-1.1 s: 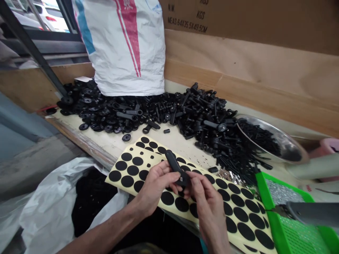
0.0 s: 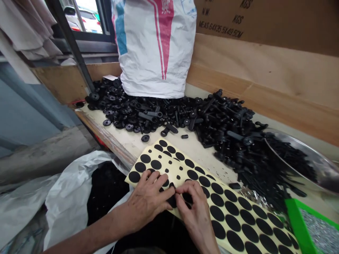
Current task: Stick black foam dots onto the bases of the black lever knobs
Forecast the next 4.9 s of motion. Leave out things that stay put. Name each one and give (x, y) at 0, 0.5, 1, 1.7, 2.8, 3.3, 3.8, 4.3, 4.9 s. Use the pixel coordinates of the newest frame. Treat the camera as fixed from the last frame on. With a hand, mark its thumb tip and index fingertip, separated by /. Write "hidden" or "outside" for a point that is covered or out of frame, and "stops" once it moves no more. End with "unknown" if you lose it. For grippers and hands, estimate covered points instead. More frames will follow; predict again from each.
black foam dot: (173, 188) (182, 194) (202, 196) (217, 207) (226, 199) (245, 204) (224, 197) (220, 195) (278, 229)
left hand: (170, 202)/(173, 191) (172, 186)/(179, 186) (194, 198)/(199, 194) (215, 213)/(216, 210) (220, 200)/(223, 194) (180, 169)/(184, 173) (186, 179)/(188, 175) (214, 188)/(211, 189) (235, 171)/(230, 161)
right hand: (179, 192)/(178, 195) (190, 198)/(186, 200) (215, 203)/(210, 206) (229, 207)/(225, 210) (234, 197)/(227, 193) (249, 200)/(245, 201) (233, 196)/(227, 196) (234, 200)/(232, 186) (270, 229)/(286, 238)

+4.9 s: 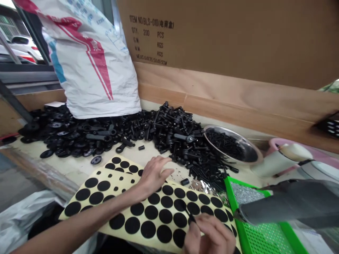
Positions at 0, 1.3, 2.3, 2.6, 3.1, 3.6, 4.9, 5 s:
black lever knob: hidden (147, 195) (141, 186) (142, 186) (142, 186) (142, 185) (123, 188) (122, 192)
black foam dot: (188, 212) (168, 195) (148, 199) (149, 198) (149, 198) (147, 198) (129, 201) (129, 206)
left hand: (173, 170)/(173, 162) (143, 199)/(151, 192) (141, 185)/(148, 184) (143, 184)/(148, 184) (142, 184)/(148, 184) (143, 190)/(148, 185) (127, 196)/(131, 187) (125, 198)/(130, 190)
right hand: (188, 214)/(192, 218) (168, 198)/(169, 203) (153, 199)/(156, 209) (154, 198)/(157, 208) (154, 197)/(157, 208) (154, 197)/(156, 206) (151, 196)/(151, 187) (142, 198)/(139, 199)

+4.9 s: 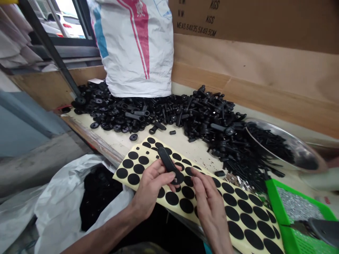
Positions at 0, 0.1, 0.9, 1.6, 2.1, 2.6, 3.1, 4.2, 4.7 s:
black lever knob: hidden hidden hidden hidden hidden hidden (195, 176) (181, 167) (181, 167)
black foam dot: (149, 174) (149, 174) (149, 174) (164, 176) (212, 195) hidden hidden (188, 178) (188, 178)
left hand: (175, 173)/(177, 166) (175, 175)/(177, 168) (146, 188)/(150, 177) (158, 173)/(157, 180) (210, 165)/(209, 165) (218, 148)/(223, 146) (198, 185)/(208, 174) (184, 168)/(190, 167) (184, 167)/(189, 167)
right hand: (196, 178)/(190, 170) (189, 178)/(183, 178) (155, 178)/(153, 176) (173, 179)/(172, 173) (221, 200)/(221, 202) unknown

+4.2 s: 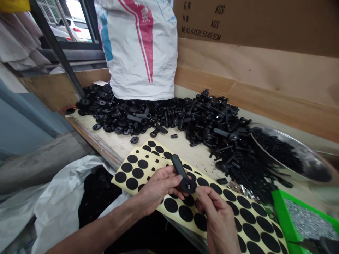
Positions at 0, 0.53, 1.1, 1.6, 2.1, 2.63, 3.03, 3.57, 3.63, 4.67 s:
black lever knob: (182, 174) (182, 173) (182, 173) (182, 172) (179, 175) (169, 176) (95, 176) hidden hidden hidden
black foam dot: (189, 186) (189, 185) (188, 184) (188, 184) (187, 184) (178, 190) hidden hidden hidden hidden
black foam dot: (153, 199) (153, 199) (153, 199) (153, 199) (153, 199) (153, 199) (153, 199) hidden hidden (160, 189)
yellow sheet of black foam dots: (198, 202) (198, 202) (198, 202) (198, 202) (198, 202) (198, 202) (198, 202) (198, 197) (198, 197) (200, 194)
left hand: (185, 175)/(191, 174) (185, 174)/(190, 174) (185, 173)/(190, 172) (185, 173)/(190, 171) (186, 184)/(187, 173) (177, 184)/(179, 175) (102, 184)/(104, 173) (163, 195)/(166, 187) (164, 193)/(167, 184) (159, 195)/(161, 182)
right hand: (197, 188)/(197, 201) (197, 187)/(196, 198) (196, 186)/(196, 196) (196, 185)/(196, 195) (192, 188)/(191, 186) (190, 184)/(183, 187) (169, 185)/(166, 182) (176, 187)/(176, 179) (176, 187)/(176, 178) (167, 194)/(167, 197)

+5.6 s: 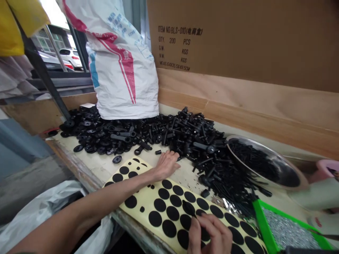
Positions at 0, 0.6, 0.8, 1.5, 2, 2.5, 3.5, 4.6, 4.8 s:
black lever knob: hidden hidden (184, 155) (177, 193) (166, 191) (167, 192) (167, 192) (152, 191) (149, 196)
black foam dot: (167, 209) (188, 205) (191, 200) (188, 206) (185, 210) (179, 209) (171, 206) (158, 204) (153, 211)
left hand: (179, 165)/(180, 161) (190, 155)/(195, 150) (187, 161)/(189, 154) (170, 192)/(171, 195) (165, 192)/(172, 191) (167, 193)/(174, 191) (168, 193)/(173, 191) (158, 201)/(161, 190) (153, 202)/(157, 195)

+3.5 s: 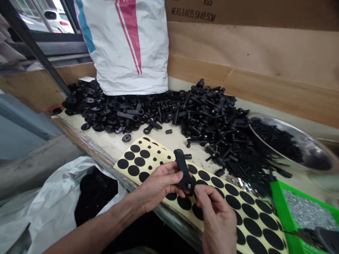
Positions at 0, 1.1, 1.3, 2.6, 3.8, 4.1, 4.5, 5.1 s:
black lever knob: (184, 171) (168, 170) (166, 175) hidden hidden hidden hidden hidden
black lever knob: (197, 141) (197, 141) (197, 141) (197, 141) (194, 139) (192, 176) (177, 167) (180, 175)
black foam dot: (189, 185) (176, 183) (172, 189) hidden hidden hidden hidden hidden
black foam dot: hidden hidden hidden (134, 185) (238, 186) (214, 185) (211, 161) (187, 187)
left hand: (186, 173)/(190, 171) (175, 180)/(177, 169) (170, 181)/(174, 175) (139, 194)/(139, 179) (195, 142)/(198, 139) (189, 177)/(194, 166) (181, 167)/(184, 166) (181, 170)/(188, 178)
right hand: (196, 185)/(195, 192) (194, 188)/(189, 176) (185, 185)/(178, 188) (147, 187)/(145, 189) (231, 198)/(235, 197) (210, 185)/(224, 166) (188, 188)/(205, 169) (197, 190)/(197, 203)

